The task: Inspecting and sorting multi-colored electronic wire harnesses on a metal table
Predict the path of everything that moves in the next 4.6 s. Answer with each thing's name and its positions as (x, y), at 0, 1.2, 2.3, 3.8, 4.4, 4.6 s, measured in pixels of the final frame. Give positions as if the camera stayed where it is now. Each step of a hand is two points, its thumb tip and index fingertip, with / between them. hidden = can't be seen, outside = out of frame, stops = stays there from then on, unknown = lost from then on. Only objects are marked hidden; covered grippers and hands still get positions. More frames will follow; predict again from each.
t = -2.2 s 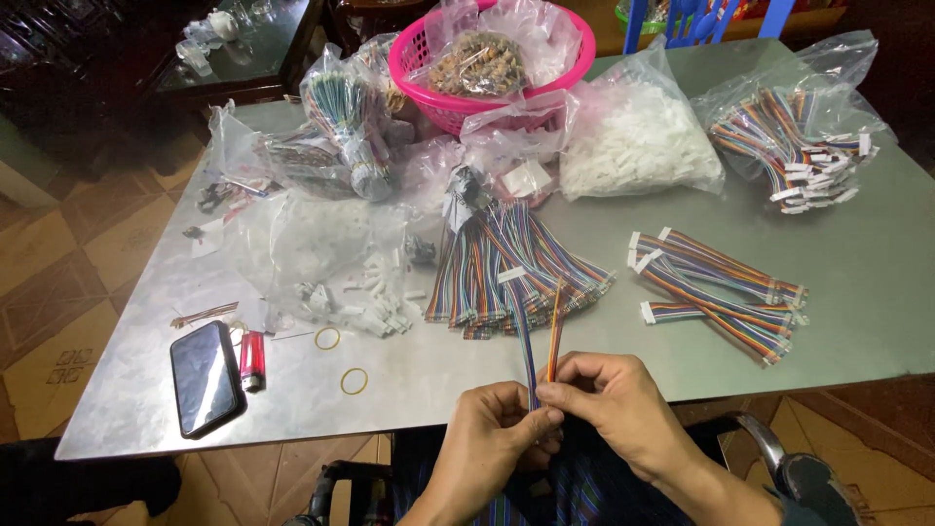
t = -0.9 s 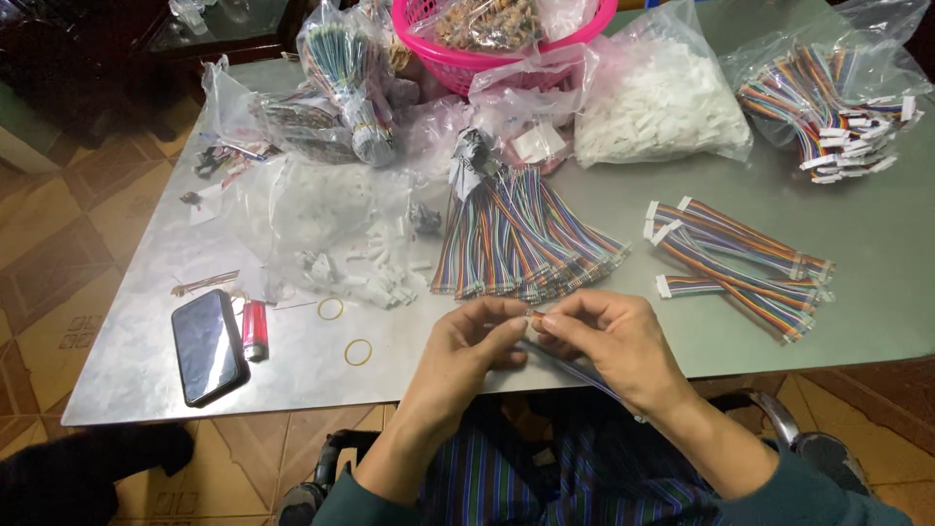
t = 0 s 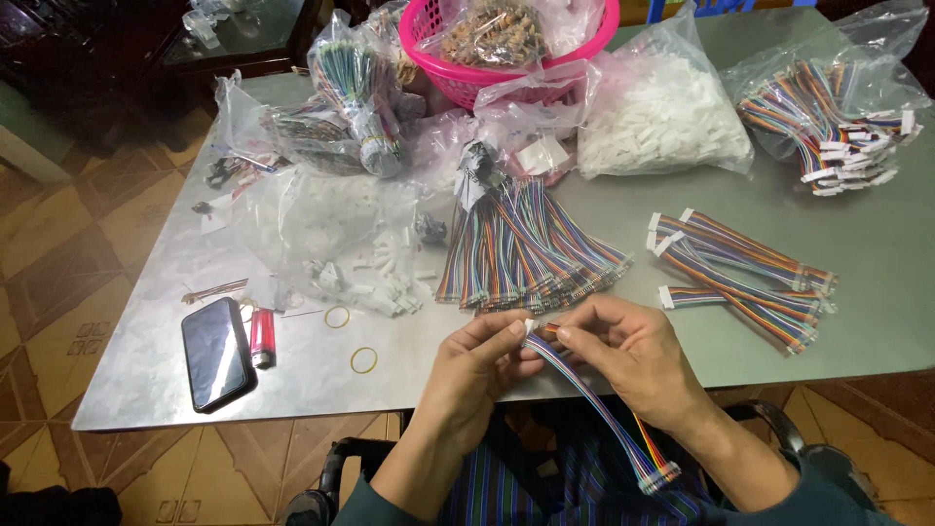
multicolored ribbon wire harness: (605, 397) (605, 413) (569, 366) (728, 269) stops
multicolored ribbon wire harness: hidden hidden hidden (542, 232) (553, 282) (518, 241)
left hand: (526, 329)/(530, 320) (537, 335)/(536, 326) (533, 334)/(533, 327) (529, 328)/(533, 325) (548, 330)/(547, 337) (518, 293)/(515, 296)
right hand: (559, 334)/(556, 342) (556, 338)/(558, 355) (548, 340)/(557, 360) (577, 252)/(570, 242) (547, 350)/(554, 336) (561, 327)/(557, 323)

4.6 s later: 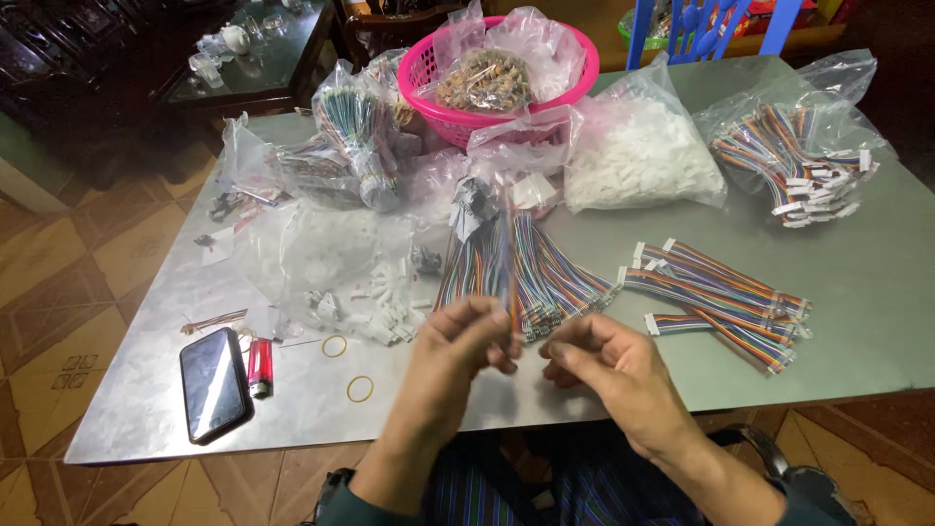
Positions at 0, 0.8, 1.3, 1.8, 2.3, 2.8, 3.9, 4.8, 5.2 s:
multicolored ribbon wire harness: (510, 270) (571, 285) (538, 365) (521, 333) (542, 350) (568, 356) (556, 427) (567, 451) (556, 379)
left hand: (511, 319)/(508, 322) (575, 352)/(567, 355) (541, 412)/(534, 418) (534, 393)/(530, 405) (540, 397)/(534, 418) (546, 407)/(545, 421) (536, 383)/(534, 376) (548, 383)/(541, 393) (516, 363)/(514, 357)
right hand: (553, 351)/(548, 347) (577, 331)/(554, 328) (567, 266)/(562, 253) (537, 392)/(533, 390) (533, 394)/(525, 386) (541, 381)/(536, 375) (537, 379)/(555, 401) (542, 406)/(565, 421) (534, 374)/(535, 384)

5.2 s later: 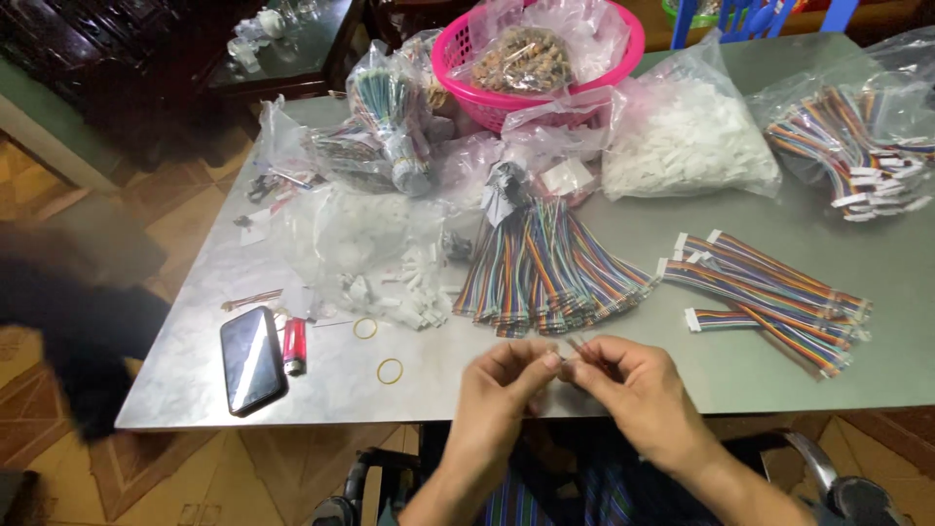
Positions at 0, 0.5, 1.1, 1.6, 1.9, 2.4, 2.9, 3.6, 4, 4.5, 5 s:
multicolored ribbon wire harness: (592, 373) (607, 373) (610, 365) (604, 366) (608, 365) (609, 368) (607, 373) (606, 378) stops
small white plastic connector: hidden hidden (523, 320) (553, 347) (556, 350) (567, 353) (564, 354) (561, 355) (564, 355) (560, 354) (565, 346)
left hand: (551, 355)/(548, 348) (456, 291)/(446, 302) (522, 327)/(517, 324) (547, 344)/(552, 334) (551, 347)/(557, 338) (562, 363)/(567, 343) (557, 363)/(564, 343) (560, 359)/(564, 343) (561, 360)/(566, 346) (558, 359)/(561, 345) (558, 346)/(562, 372)
right hand: (569, 367)/(569, 377) (572, 348)/(575, 364) (577, 355)/(576, 367) (575, 359)/(566, 367) (577, 360)/(577, 375) (589, 364)/(597, 386) (579, 364)/(587, 382) (576, 363)/(577, 382) (573, 363)/(574, 384) (572, 368)/(573, 383) (569, 367)/(565, 377)

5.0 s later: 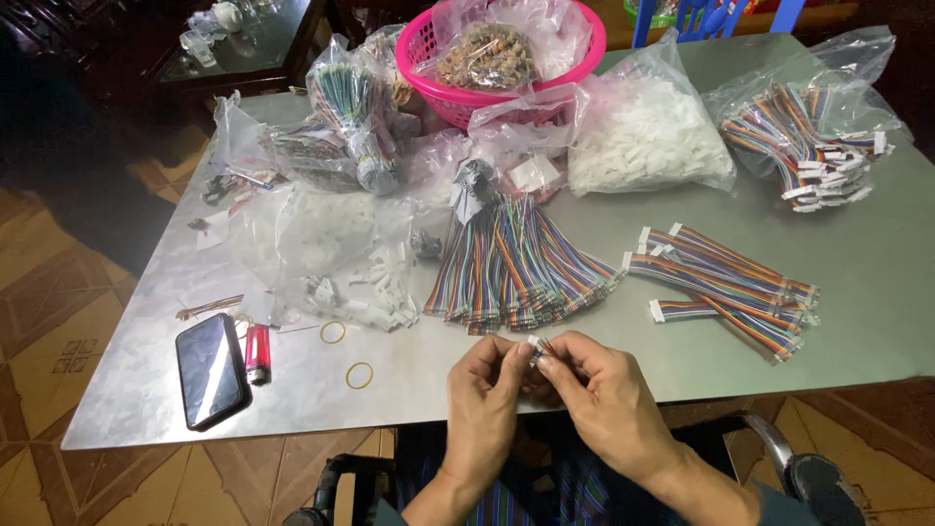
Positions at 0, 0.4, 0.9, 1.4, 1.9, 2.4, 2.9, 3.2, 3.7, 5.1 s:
multicolored ribbon wire harness: (567, 374) (561, 372) (566, 385) (564, 387) (561, 385) (578, 370) (547, 354) (555, 375) (558, 424) (599, 420)
small white plastic connector: (533, 343) (528, 342) (531, 341) (533, 344) (528, 343) (562, 284) (517, 262) (538, 292) (514, 343) (524, 359)
left hand: (527, 344)/(531, 369) (519, 342)/(523, 369) (522, 341)/(520, 372) (524, 344)/(525, 370) (521, 341)/(517, 371) (582, 423)/(575, 424) (568, 409)/(557, 425) (579, 446)/(570, 453) (555, 368)/(532, 333) (521, 358)/(522, 347)
right hand: (538, 364)/(534, 374) (533, 360)/(531, 369) (529, 366)/(534, 379) (528, 368)/(532, 380) (529, 367)/(538, 389) (557, 307)/(554, 315) (545, 393)/(556, 405) (558, 354)/(564, 358) (545, 364)/(557, 385) (556, 358)/(555, 369)

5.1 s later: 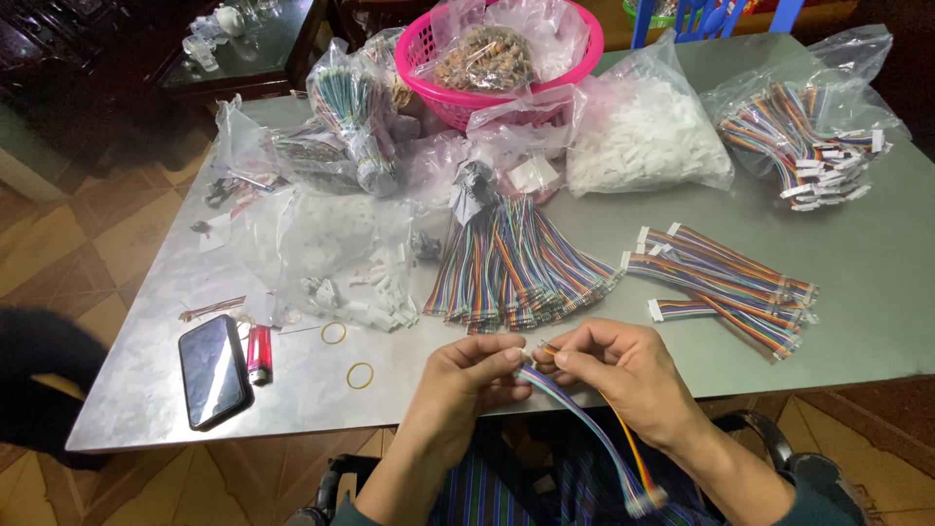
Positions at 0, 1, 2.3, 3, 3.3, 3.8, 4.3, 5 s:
multicolored ribbon wire harness: (599, 418) (609, 429) (567, 383) (675, 313) (722, 283) stops
small white plastic connector: (524, 358) (536, 353) (535, 352) (610, 304) (642, 283) stops
multicolored ribbon wire harness: hidden hidden hidden hidden hidden (577, 304) (553, 327) (572, 337)
left hand: (522, 357)/(522, 346) (538, 363)/(536, 344) (540, 360)/(536, 347) (503, 329)/(504, 316) (501, 331)/(503, 322) (526, 338)/(534, 348) (547, 375)/(539, 392) (549, 382)/(557, 394)
right hand: (556, 357)/(555, 368) (557, 359)/(562, 379) (546, 359)/(553, 378) (568, 293)/(575, 262) (534, 266)/(533, 247) (567, 349)/(564, 344) (550, 370)/(556, 383) (544, 370)/(545, 373)

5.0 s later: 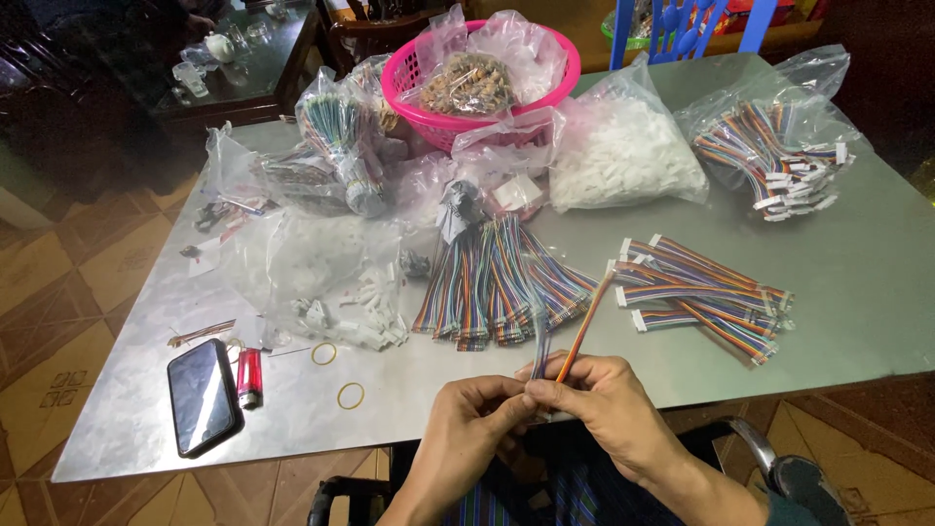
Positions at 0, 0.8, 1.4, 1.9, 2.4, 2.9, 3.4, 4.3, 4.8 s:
multicolored ribbon wire harness: (557, 351) (552, 345) (553, 347) (552, 353) (568, 377) (566, 415) (555, 442) (538, 388) (577, 404)
left hand: (535, 395)/(544, 407) (534, 399)/(537, 416) (532, 401)/(536, 414) (533, 405)/(540, 416) (537, 437)/(540, 452) (535, 420)/(527, 404) (534, 380)/(529, 392) (507, 367)/(497, 389) (401, 350)/(408, 329)
right hand: (530, 384)/(532, 387) (537, 370)/(537, 377) (528, 388)/(531, 396) (527, 390)/(541, 401) (551, 358)/(562, 357) (545, 369)/(568, 381) (528, 398)/(558, 416) (514, 386)/(525, 405) (541, 379)/(552, 395)

